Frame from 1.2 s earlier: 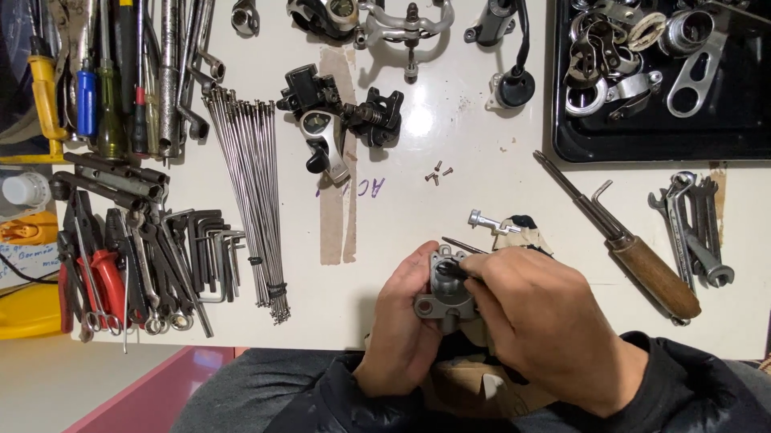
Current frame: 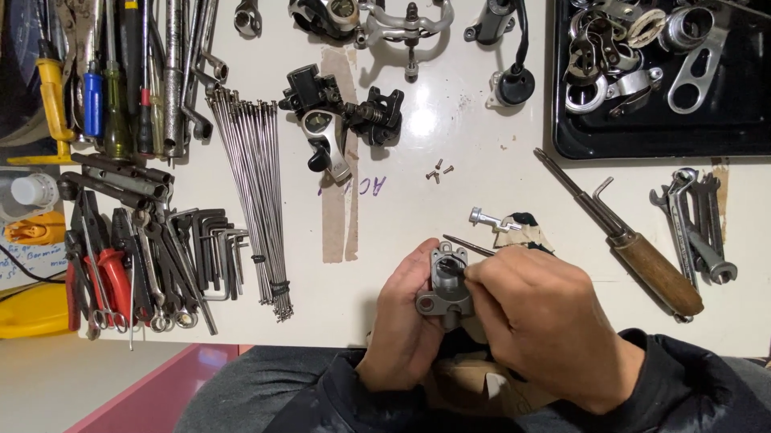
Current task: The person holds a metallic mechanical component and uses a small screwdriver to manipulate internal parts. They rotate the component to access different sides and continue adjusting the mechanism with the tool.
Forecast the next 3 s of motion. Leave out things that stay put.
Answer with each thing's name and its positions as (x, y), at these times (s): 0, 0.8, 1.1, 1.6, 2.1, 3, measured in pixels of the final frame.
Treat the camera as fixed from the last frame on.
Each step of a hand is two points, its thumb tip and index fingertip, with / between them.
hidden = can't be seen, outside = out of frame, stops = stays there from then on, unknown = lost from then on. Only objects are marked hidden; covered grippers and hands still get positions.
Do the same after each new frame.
left hand: (431, 257)/(443, 236) (436, 248)/(439, 261) (435, 261)/(448, 240) (428, 254)/(441, 237) (440, 251)/(434, 265) (435, 253)/(444, 249)
right hand: (473, 281)/(477, 291) (497, 272)/(471, 281) (491, 274)/(470, 279) (489, 279)/(470, 288) (483, 282)/(481, 303) (480, 271)/(479, 294)

